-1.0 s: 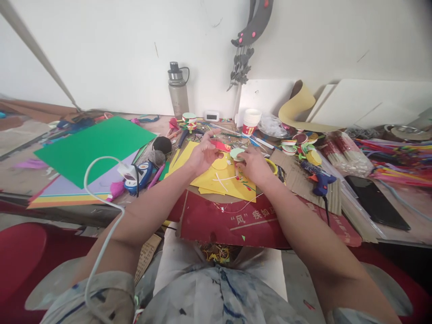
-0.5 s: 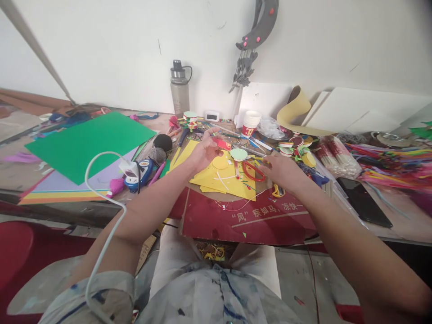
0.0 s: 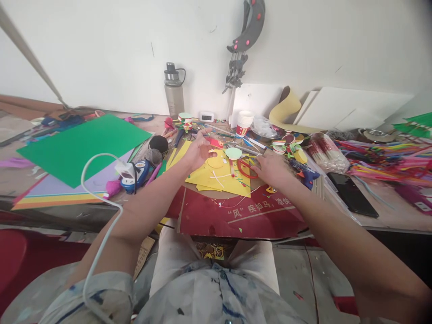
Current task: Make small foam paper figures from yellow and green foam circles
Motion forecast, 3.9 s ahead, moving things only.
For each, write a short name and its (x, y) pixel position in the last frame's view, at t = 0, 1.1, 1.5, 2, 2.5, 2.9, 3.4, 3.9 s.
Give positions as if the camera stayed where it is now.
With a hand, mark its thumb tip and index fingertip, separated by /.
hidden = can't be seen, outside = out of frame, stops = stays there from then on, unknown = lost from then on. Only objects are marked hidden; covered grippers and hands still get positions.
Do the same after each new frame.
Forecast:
red-handled scissors: (246, 165) (260, 161) (258, 162) (256, 163) (256, 164) (256, 165) stops
yellow foam circle with red rim: (215, 142) (215, 152) (215, 156) (216, 157) (216, 160) (217, 161) stops
left hand: (211, 144)/(211, 131) (208, 151)/(219, 139) (210, 155)/(223, 142) (211, 157)/(224, 143) (212, 159)/(226, 146) (211, 162)/(228, 147) (212, 165)/(230, 150) (213, 165)/(230, 150)
right hand: (253, 166)/(256, 164) (267, 164)/(257, 158) (267, 165)/(250, 160) (267, 165)/(249, 162) (265, 165)/(246, 164) (264, 167)/(246, 166) (262, 169)/(247, 168) (265, 169)/(247, 169)

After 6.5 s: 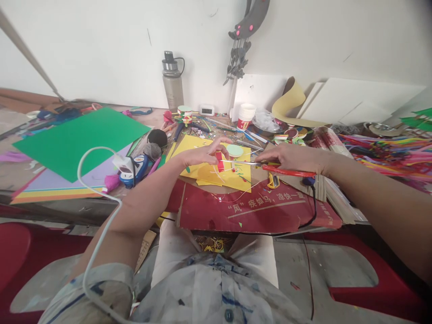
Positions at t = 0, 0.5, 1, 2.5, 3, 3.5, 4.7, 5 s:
red-handled scissors: (262, 166) (267, 159) hidden (258, 165) (258, 167) (259, 168) (259, 155) (260, 156)
yellow foam circle with red rim: (220, 161) (225, 144) (223, 142) (223, 140) (223, 141) (223, 139) (217, 140) (218, 142)
left hand: (216, 166)/(232, 148) (224, 146)/(223, 138) (222, 138)/(227, 133) (219, 148)/(232, 135) (221, 149)/(232, 136) (220, 143)/(230, 134) (214, 119)/(226, 141) (215, 121)/(224, 145)

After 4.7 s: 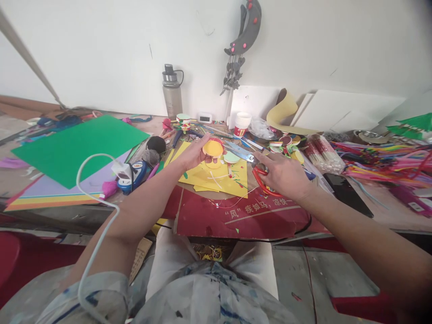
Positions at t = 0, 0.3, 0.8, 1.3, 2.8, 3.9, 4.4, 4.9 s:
yellow foam circle with red rim: (214, 148) (215, 149) (215, 150) (217, 151) (220, 154) stops
left hand: (211, 127)/(223, 148) (213, 129)/(222, 152) (212, 130)/(219, 152) (213, 129)/(224, 151) (216, 134)/(227, 148) (219, 137)/(227, 153) stops
right hand: (261, 169)/(254, 155) (261, 170)/(255, 156) (262, 169)/(257, 155) (262, 169)/(256, 156) (266, 166)/(259, 158) (261, 165)/(257, 154) (263, 162)/(258, 153) (265, 162)/(258, 152)

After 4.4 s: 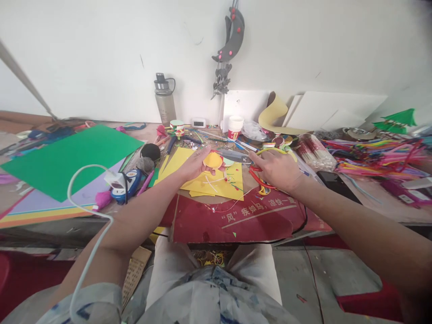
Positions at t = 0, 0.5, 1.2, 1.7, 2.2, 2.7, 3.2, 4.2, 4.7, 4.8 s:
red-handled scissors: (251, 163) (251, 161) (251, 162) (252, 162) (253, 163) (252, 163) (253, 161) (253, 161) (257, 161) (256, 174)
yellow foam circle with red rim: (213, 160) (213, 160) (213, 159) (214, 160) (214, 162) (214, 162) (214, 161) (214, 162) (210, 149) (211, 149)
left hand: (213, 145)/(219, 159) (212, 145)/(219, 160) (212, 145)/(219, 159) (213, 145)/(219, 159) (214, 147)/(219, 163) (214, 147)/(220, 162) (214, 146)/(221, 162) (215, 147)/(220, 161) (206, 138)/(216, 143) unknown
right hand: (257, 165)/(251, 156) (258, 164)/(251, 155) (257, 164)/(251, 155) (262, 165)/(252, 156) (260, 164)/(252, 155) (263, 163)/(252, 155) (262, 162)/(252, 154) (264, 159)/(253, 152) (264, 170)/(257, 157) (254, 177)/(249, 169)

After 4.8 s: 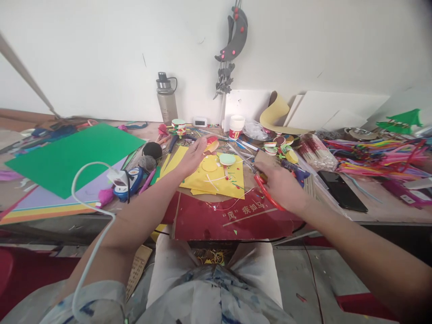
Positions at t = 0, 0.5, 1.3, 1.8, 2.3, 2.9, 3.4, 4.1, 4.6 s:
red-handled scissors: (257, 173) (239, 176) (239, 176) (239, 176) (239, 178) (248, 167) (250, 166) (249, 164) (255, 161)
yellow foam circle with red rim: (212, 147) (215, 145) (217, 146) (217, 144) (216, 145) (211, 156) (212, 155) (213, 158) (212, 152)
right hand: (255, 175)/(250, 167) (234, 180)/(234, 180) (234, 180)/(236, 184) (235, 180)/(236, 184) (228, 186)/(233, 187) (255, 172)/(251, 163) (257, 170)/(254, 164) (256, 168)/(252, 163) (256, 165)/(251, 160)

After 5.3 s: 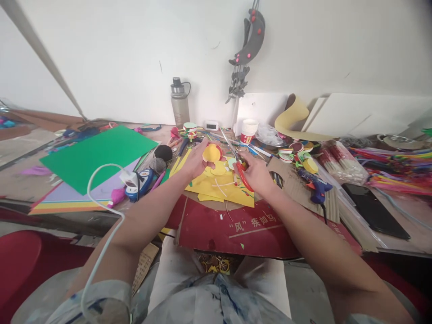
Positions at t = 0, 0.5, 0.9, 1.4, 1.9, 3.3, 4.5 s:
red-handled scissors: (238, 161) (242, 161) (241, 164) (242, 162) (238, 171) stops
yellow foam circle with red rim: (212, 154) (209, 153) (209, 151) (209, 148) (212, 141) stops
right hand: (235, 164)/(232, 158) (246, 168)/(241, 157) (247, 169)/(240, 159) (244, 168)/(240, 159) (227, 176)/(238, 180) (224, 178)/(238, 183) (222, 181)/(237, 182)

